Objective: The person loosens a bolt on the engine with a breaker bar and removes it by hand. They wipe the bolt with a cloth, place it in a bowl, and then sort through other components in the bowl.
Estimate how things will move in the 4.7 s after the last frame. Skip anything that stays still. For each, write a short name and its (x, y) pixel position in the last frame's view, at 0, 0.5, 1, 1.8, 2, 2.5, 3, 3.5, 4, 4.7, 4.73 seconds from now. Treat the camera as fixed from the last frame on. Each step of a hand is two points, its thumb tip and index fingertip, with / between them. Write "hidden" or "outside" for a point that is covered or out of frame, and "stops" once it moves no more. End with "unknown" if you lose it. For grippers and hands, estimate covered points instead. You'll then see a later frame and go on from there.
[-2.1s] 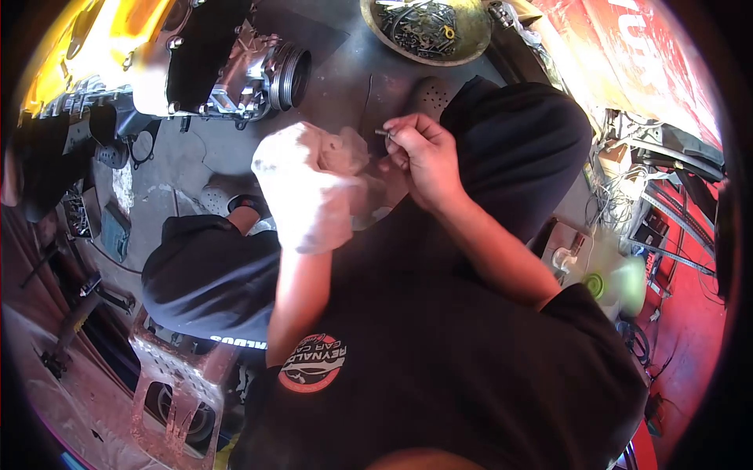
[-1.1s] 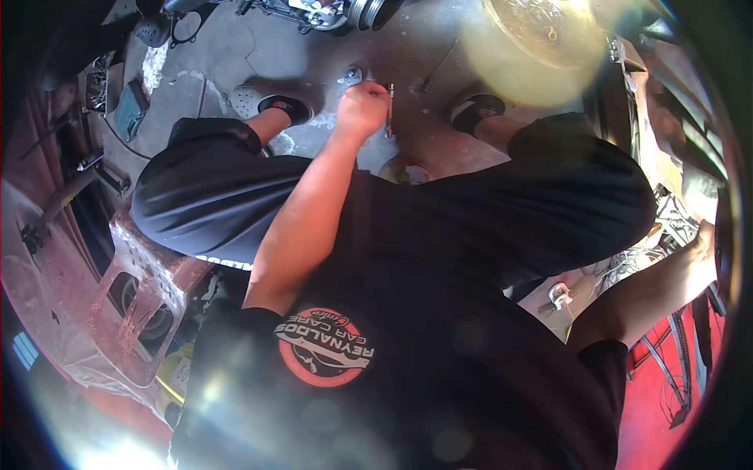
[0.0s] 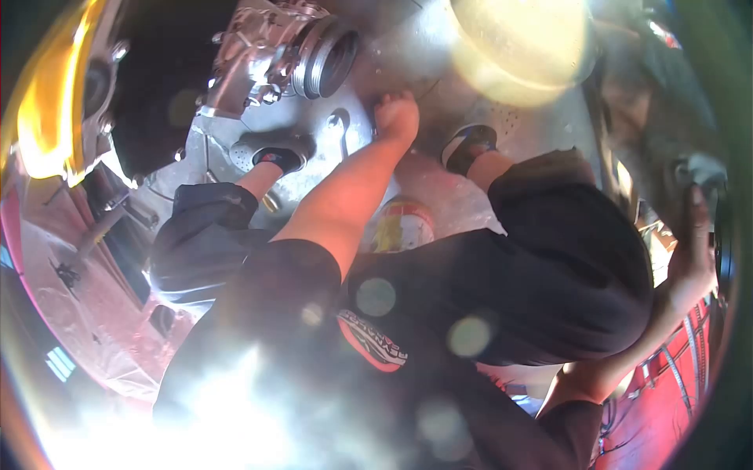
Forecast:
light grey cloth rag: (659, 123) (555, 102) (473, 54) (479, 64) (488, 62) (496, 52) (484, 40) (486, 41) (489, 37) hidden hidden
thin metal rod tool: (428, 89) (434, 88) (367, 60) (355, 20) (354, 20) (338, 31) (354, 41) (336, 48) (345, 24) (332, 32) (334, 27)
left hand: (407, 108)/(403, 100) (416, 149)/(411, 145) (345, 144)/(354, 131) (324, 82)/(323, 70) (314, 74)/(310, 70) (312, 90)/(314, 84) (327, 115)/(341, 106) (316, 105)/(331, 100) (351, 81)/(356, 77) (311, 83)/(320, 74) (315, 76)/(327, 65)
right hand: (692, 195)/(711, 184) (641, 145)/(645, 103) outside outside outside (536, 4)/outside outside outside outside (258, 83)/(274, 51) (256, 82)/(271, 53)

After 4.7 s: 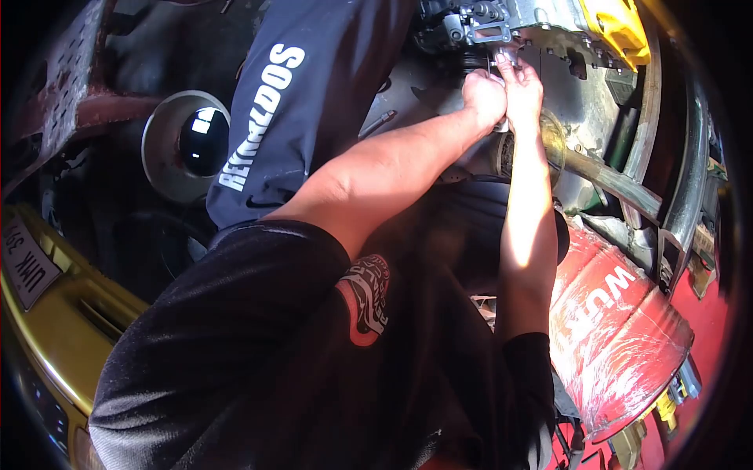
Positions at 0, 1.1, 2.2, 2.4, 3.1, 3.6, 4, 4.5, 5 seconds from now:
light grey cloth rag: hidden hidden (491, 141) (473, 130) hidden hidden hidden (544, 215) (544, 215)
thin metal rod tool: (489, 68) (491, 87) (480, 92) (461, 98) (409, 117) (433, 136) (439, 127) stops
left hand: (488, 79)/(498, 86) (491, 80)/(497, 86) (485, 103)/(490, 108) (471, 141)/(471, 140) (411, 133)/(407, 133) (430, 146)/(427, 137) (437, 158)/(435, 146) (434, 150)/(429, 137) (408, 143)/(406, 142)
right hand: (502, 56)/(505, 55) (483, 139)/(482, 142) (527, 141)/(520, 135) (508, 133)/(511, 130) (529, 247)/(539, 243) (521, 231)/(527, 227) (546, 244)/(551, 240) (485, 164)/(488, 155) (473, 60)/(473, 59)

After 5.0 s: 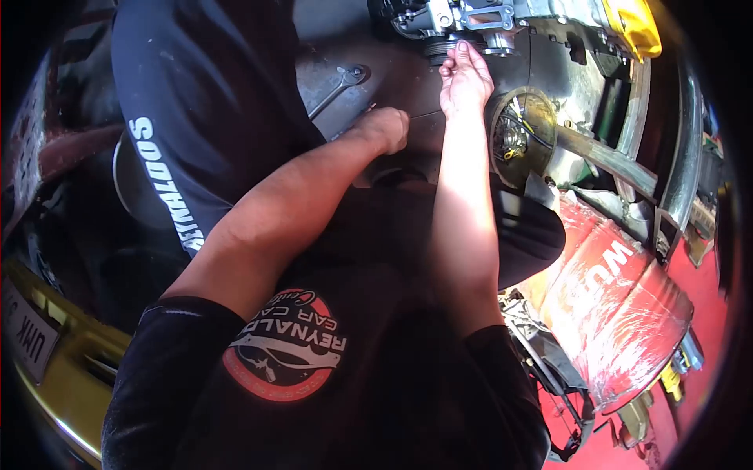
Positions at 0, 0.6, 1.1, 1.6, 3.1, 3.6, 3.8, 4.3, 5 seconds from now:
left hand: (397, 139)/(394, 136) (384, 126)/(381, 125) (362, 129)/(355, 131) (361, 132)/(355, 126) (399, 126)/(398, 122) (396, 120)/(393, 117) (397, 118)/(396, 116) (398, 108)/(396, 107) (375, 123)/(377, 122)
right hand: (465, 46)/(464, 45) (482, 34)/(470, 32) (474, 34)/(465, 34) (479, 33)/(467, 32) (469, 44)/(470, 36) (470, 43)/(470, 37) (470, 37)/(471, 33) stops

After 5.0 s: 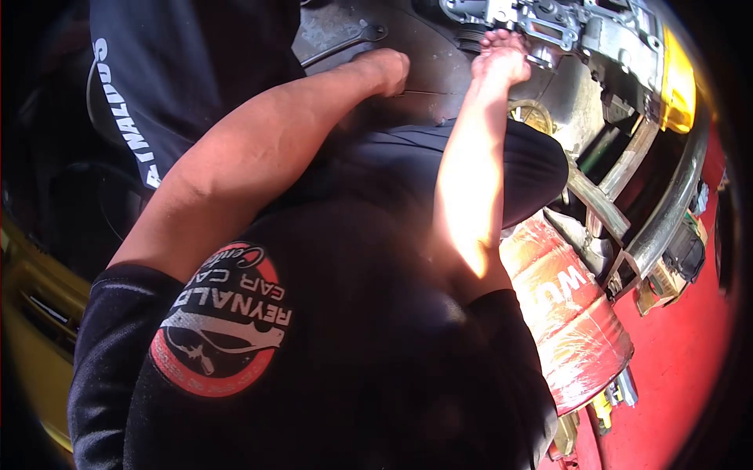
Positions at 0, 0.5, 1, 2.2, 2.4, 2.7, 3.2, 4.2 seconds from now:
socket with extension bar: (362, 76) (362, 76) (362, 76) (362, 76) (362, 76) (359, 76) (458, 64) (513, 72)
left hand: (388, 83)/(389, 83) (358, 91)/(353, 84) (382, 99)/(378, 96) (361, 87)/(351, 69) (355, 84)/(345, 68) (364, 84)/(359, 70) (449, 92)/(448, 82) (519, 80)/(514, 78)
right hand: (517, 37)/(512, 34) (514, 36)/(511, 32) (513, 38)/(513, 33) (505, 34)/(515, 41) (503, 35)/(514, 40) (493, 32)/(511, 40) (505, 70)/(502, 68) (513, 91)/(512, 91)

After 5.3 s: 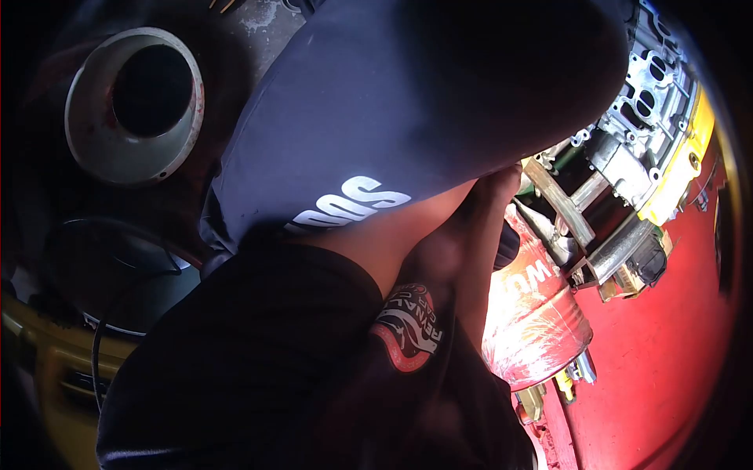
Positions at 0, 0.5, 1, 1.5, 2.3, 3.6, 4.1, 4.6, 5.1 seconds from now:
socket with extension bar: hidden hidden hidden hidden (527, 117) (523, 125) (526, 117) (507, 145) (527, 127)
left hand: (525, 156)/(516, 140) (523, 155)/(515, 141) (520, 153)/(513, 142) (519, 140)/(512, 130) (470, 105)/(468, 95) (467, 112)/(462, 108) (467, 113)/(462, 109) (477, 124)/(470, 119) (491, 136)/(483, 130)
right hand: (518, 153)/(510, 139) (526, 152)/(506, 128) (524, 148)/(514, 131) (513, 132)/(522, 131) (501, 118)/(508, 124) (528, 116)/(510, 130) (533, 116)/(512, 129) (511, 146)/(493, 154) (534, 124)/(514, 118)

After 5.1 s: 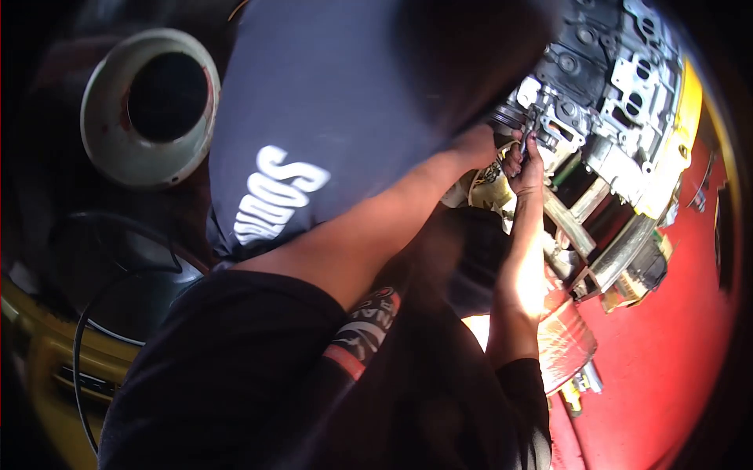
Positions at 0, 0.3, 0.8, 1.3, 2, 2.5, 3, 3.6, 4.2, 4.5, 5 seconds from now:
socket with extension bar: (526, 139) (524, 139) (521, 140) (517, 149) (524, 157) (521, 156) stops
left hand: (492, 149)/(485, 143) (489, 146)/(485, 145) (524, 137)/(518, 138) (522, 136)/(516, 135) (521, 146)/(515, 143) (520, 149)/(512, 146) (519, 152)/(513, 149) (522, 151)/(515, 148) (520, 154)/(514, 152) (519, 153)/(512, 149) (524, 156)/(515, 153)
right hand: (532, 135)/(513, 131) (523, 129)/(511, 130) (522, 146)/(520, 137) (521, 166)/(519, 160) (519, 181)/(525, 179) (510, 175)/(518, 175) (508, 173)/(513, 170) (511, 178)/(520, 180) (515, 173)/(518, 172) (511, 167)/(509, 165) (517, 174)/(512, 168)

